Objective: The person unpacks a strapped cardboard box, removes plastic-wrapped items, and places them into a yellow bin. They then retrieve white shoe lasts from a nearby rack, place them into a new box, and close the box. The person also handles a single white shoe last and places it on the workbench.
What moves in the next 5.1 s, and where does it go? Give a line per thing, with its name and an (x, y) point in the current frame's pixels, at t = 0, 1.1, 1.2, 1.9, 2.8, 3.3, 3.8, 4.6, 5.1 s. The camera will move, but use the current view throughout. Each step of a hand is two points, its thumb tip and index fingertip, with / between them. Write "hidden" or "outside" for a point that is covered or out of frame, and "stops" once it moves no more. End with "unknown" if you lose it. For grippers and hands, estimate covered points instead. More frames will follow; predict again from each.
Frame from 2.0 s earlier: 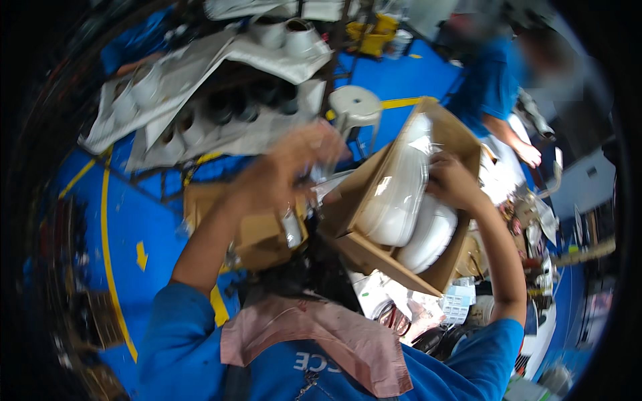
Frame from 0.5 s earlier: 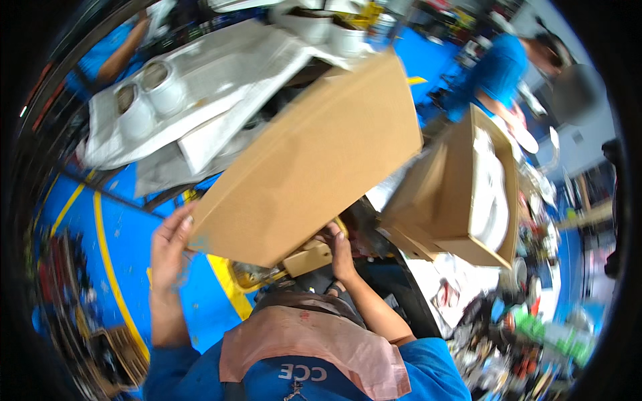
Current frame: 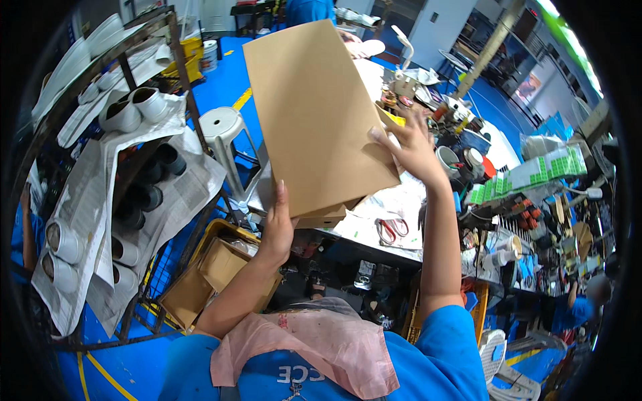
brown cardboard shoebox lid: (317, 120) (326, 124) (326, 124) (312, 128) (311, 143) (311, 131) (318, 119) stops
empty brown cardboard shoebox: (233, 269) (233, 269) (233, 269) (233, 269) (233, 269) (233, 269) (233, 269) (227, 260) (424, 57)
empty brown cardboard shoebox: hidden hidden hidden hidden hidden hidden hidden (251, 291) (236, 279)
left hand: (276, 186)/(290, 179) (296, 138)/(294, 137) (298, 129)/(299, 129) (263, 80)/(272, 86) (273, 74)/(264, 81) (265, 112)/(267, 112) (176, 330)/(180, 332) (261, 311)/(245, 305) (241, 302)/(235, 298)
right hand: (377, 138)/(388, 139) (367, 147)/(368, 136) (363, 142)/(360, 129) (337, 78)/(333, 85) (336, 84)/(341, 83) (328, 114)/(333, 81) (243, 251)/(230, 236) (204, 260)/(227, 241) (512, 118)/(507, 112)

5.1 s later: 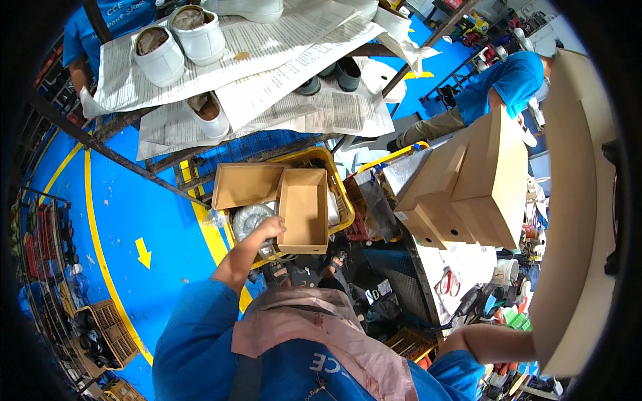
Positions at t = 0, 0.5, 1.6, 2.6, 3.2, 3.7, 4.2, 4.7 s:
empty brown cardboard shoebox: (577, 211) (519, 177) (525, 170) stops
left hand: (286, 231)/(282, 222) (274, 218)/(269, 215) (456, 266)/(461, 259) (318, 139)/(314, 140) (285, 76)/(276, 68) (297, 74)/(294, 70) (274, 91)/(270, 101) (267, 115)/(259, 116)
right hand: (582, 293)/(582, 287) (536, 226)/(556, 219) (454, 267)/(459, 267) (434, 253)/(440, 251) (426, 250)/(431, 249) (426, 251)/(430, 250) (406, 263)/(411, 258) (330, 107)/(362, 83)

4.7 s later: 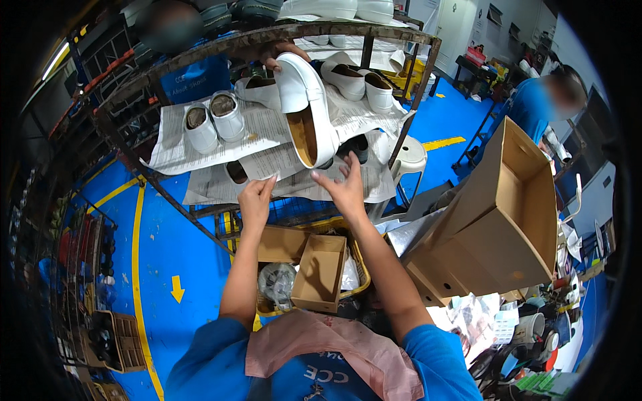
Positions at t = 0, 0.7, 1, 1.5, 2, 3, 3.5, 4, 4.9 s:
white slip-on shoe: (305, 110) (313, 133) (329, 161) (411, 359) (487, 382) (516, 352) (513, 349) (508, 345) (503, 352)
green toothbrush: hidden hidden hidden hidden hidden hidden (501, 356) (509, 362) (487, 361)
left hand: (275, 182)/(271, 183) (272, 192)/(268, 203) (288, 189)/(288, 193) (406, 330)/(406, 332) (491, 353)/(487, 359) (515, 336)/(509, 343) (514, 333)/(508, 340) (512, 328)/(507, 339) (508, 339)/(501, 343)
right hand: (315, 175)/(350, 154) (338, 192)/(345, 171) (369, 231)/(373, 192) (427, 355)/(433, 322) (499, 371)/(501, 369) (515, 370)/(523, 367) (508, 362)/(516, 363) (504, 377)/(505, 380) (492, 372)/(490, 371)

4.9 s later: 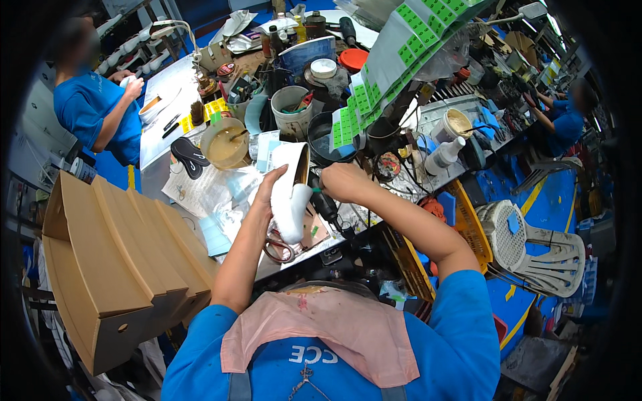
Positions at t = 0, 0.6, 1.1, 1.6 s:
white slip-on shoe: (291, 192) (274, 197) (259, 188) (262, 188)
green toothbrush: (317, 188) (330, 134) (325, 150) (291, 165)
left hand: (287, 165)/(295, 169) (258, 172)/(279, 174) (249, 186)/(254, 171) (240, 179)/(262, 170)
right hand: (332, 186)/(331, 185) (344, 139)/(345, 140) (342, 158)/(342, 153) (316, 155)/(314, 156)

